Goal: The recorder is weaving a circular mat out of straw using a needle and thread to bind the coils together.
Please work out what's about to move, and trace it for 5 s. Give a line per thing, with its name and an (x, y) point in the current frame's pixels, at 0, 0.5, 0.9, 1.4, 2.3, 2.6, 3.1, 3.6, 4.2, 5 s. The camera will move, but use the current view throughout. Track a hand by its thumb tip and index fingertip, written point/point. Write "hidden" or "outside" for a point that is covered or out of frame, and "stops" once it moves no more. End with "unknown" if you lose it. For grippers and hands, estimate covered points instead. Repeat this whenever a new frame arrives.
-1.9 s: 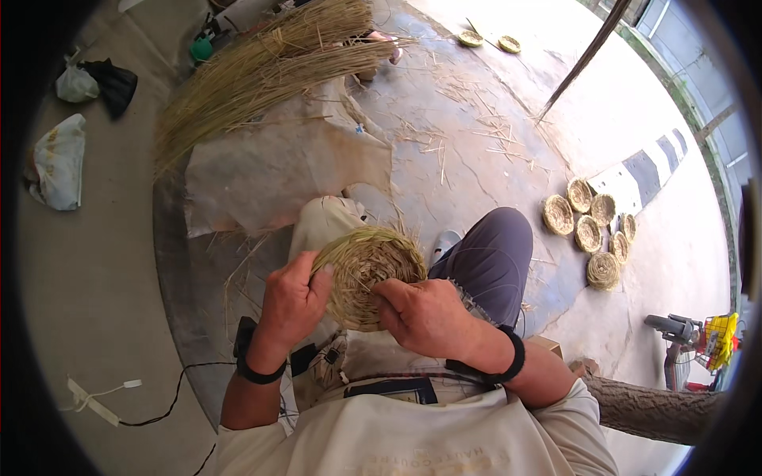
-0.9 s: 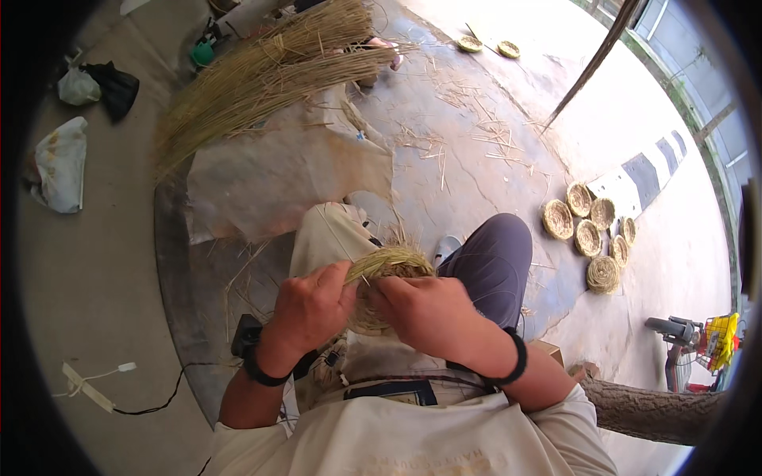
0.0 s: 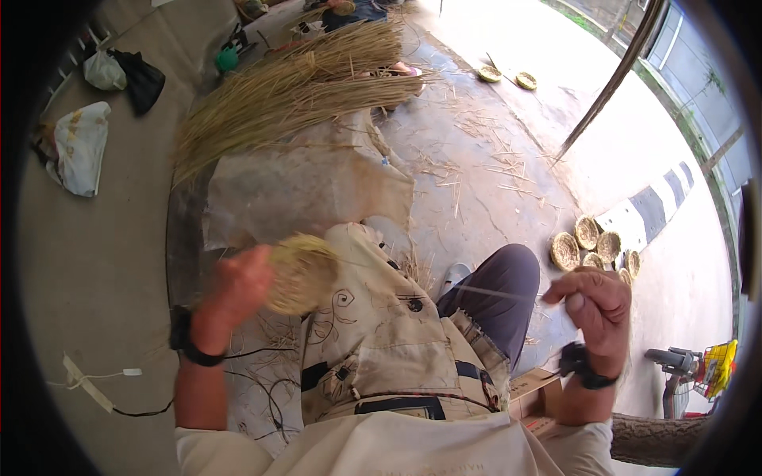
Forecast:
coiled straw mat in progress: (299, 275) (296, 290) (415, 340) (420, 338) (502, 275) (506, 281) (504, 280) (499, 278) stops
metal needle with thread: (543, 297) (471, 284) (422, 274) (499, 219) hidden hidden hidden hidden hidden hidden
small bunch of straw stalks: hidden hidden hidden hidden hidden hidden hidden (313, 107) (304, 112) (323, 125)
left hand: (268, 269)/(265, 262) (267, 278)/(261, 268) (392, 314)/(389, 304) (402, 311)/(391, 304) (324, 231)/(328, 207) (324, 157)/(323, 140) (310, 124)/(311, 120) (301, 117)/(309, 111) (295, 116)/(293, 114) (295, 149)/(297, 134)
right hand: (575, 293)/(560, 286) (663, 278)/(660, 277) (439, 311)/(426, 282) (473, 240)/(448, 258) (532, 265)/(521, 281) (539, 273)/(528, 285) (538, 270)/(529, 283) (534, 268)/(526, 281) stops

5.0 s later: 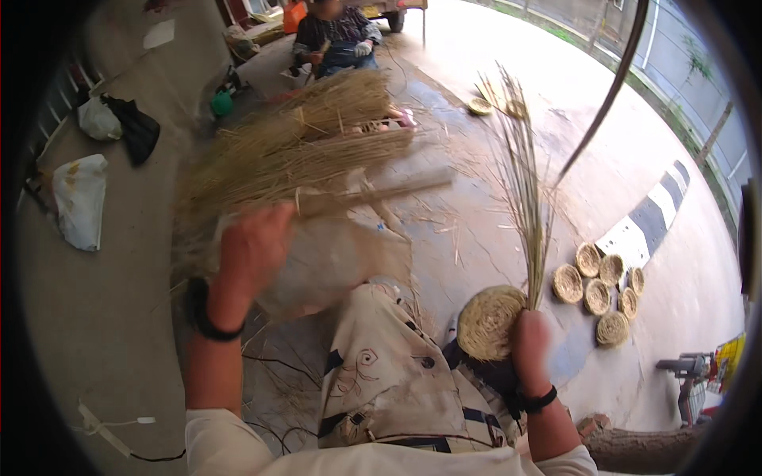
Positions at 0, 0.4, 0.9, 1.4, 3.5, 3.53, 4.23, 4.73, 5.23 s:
coiled straw mat in progress: (493, 322) (481, 340) (470, 363) (513, 350) (430, 394) (430, 394) (429, 394) stops
metal needle with thread: hidden hidden hidden hidden hidden hidden hidden (428, 328) (426, 349)
small bunch of straw stalks: (312, 205) (386, 362) (380, 377) (336, 363) (334, 384) (334, 384) (304, 356) stops
left hand: (288, 230)/(289, 215) (383, 371)/(381, 362) (442, 372)/(455, 350) (389, 350)/(392, 337) (390, 383)/(406, 356) (390, 384)/(406, 356) (386, 364)/(380, 348) (389, 359)/(389, 346) (395, 365)/(395, 346)
right hand: (525, 312)/(519, 321) (515, 328)/(516, 323) (494, 354)/(499, 344) (543, 334)/(548, 349) (420, 357)/(424, 344) (420, 357)/(424, 344) (422, 345)/(426, 342) (422, 342)/(424, 351) (416, 356)/(421, 358)

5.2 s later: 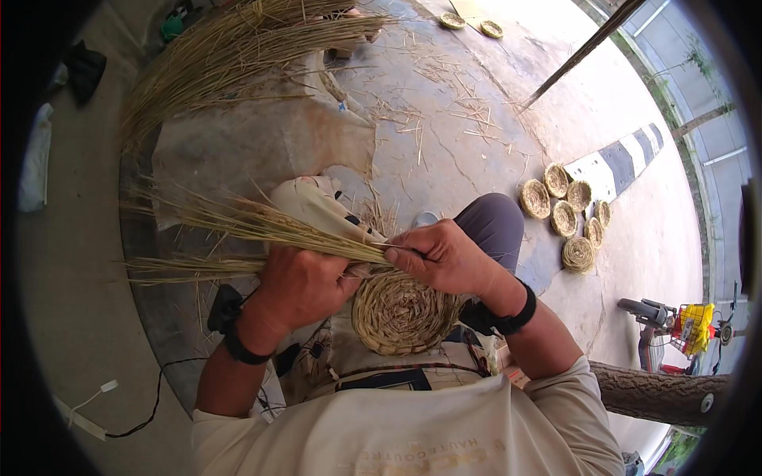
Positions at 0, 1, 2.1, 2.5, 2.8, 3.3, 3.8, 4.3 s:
coiled straw mat in progress: (402, 309) (406, 308) (408, 312) (413, 306) (407, 294) (387, 278) (243, 206) (370, 251)
metal needle with thread: (402, 248) (394, 244) (382, 250) (382, 335) (383, 401) (451, 301) (408, 283) (369, 265)
small bunch of straw stalks: (256, 264) (275, 261) (296, 314) hidden hidden hidden hidden hidden
left hand: (364, 269)/(363, 244) (169, 293)/(153, 266) (374, 283)/(370, 272) (384, 281)/(377, 267) (373, 281)/(370, 262) (346, 257)/(337, 251) (209, 208)/(203, 213) (325, 243)/(320, 231)
right hand: (390, 256)/(395, 260) (393, 261)/(402, 255) (406, 274)/(393, 257) (436, 193)/(411, 196) (383, 383)/(359, 379) (472, 300)/(459, 290) (615, 254)/(612, 245) (384, 285)/(388, 274)

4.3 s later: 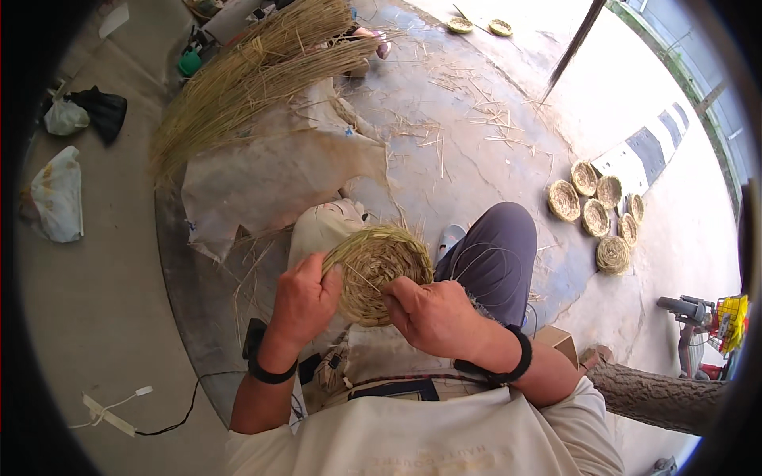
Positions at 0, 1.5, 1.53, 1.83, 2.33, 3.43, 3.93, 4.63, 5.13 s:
coiled straw mat in progress: (379, 274) (419, 302) (418, 302) (355, 280) (198, 276) (384, 319) (391, 322) (405, 321) (389, 309)
metal needle with thread: (376, 287) (402, 171) (400, 168) (510, 132) hidden (447, 277) (405, 248) (450, 188) (348, 391)
left hand: (334, 269)/(330, 258) (383, 297)/(381, 284) (385, 299)/(382, 286) (318, 270)/(315, 262) (174, 272)/(167, 273) (362, 296)/(373, 267) (368, 297)/(379, 273) (370, 297)/(374, 279) (360, 304)/(358, 284)
right hand: (391, 306)/(394, 295) (389, 216)/(393, 221) (390, 203)/(390, 208) (513, 191)/(469, 174) (687, 219)/(687, 204) (455, 301)/(446, 297) (417, 240)/(416, 256) (479, 192)/(463, 217) (364, 381)/(353, 373)

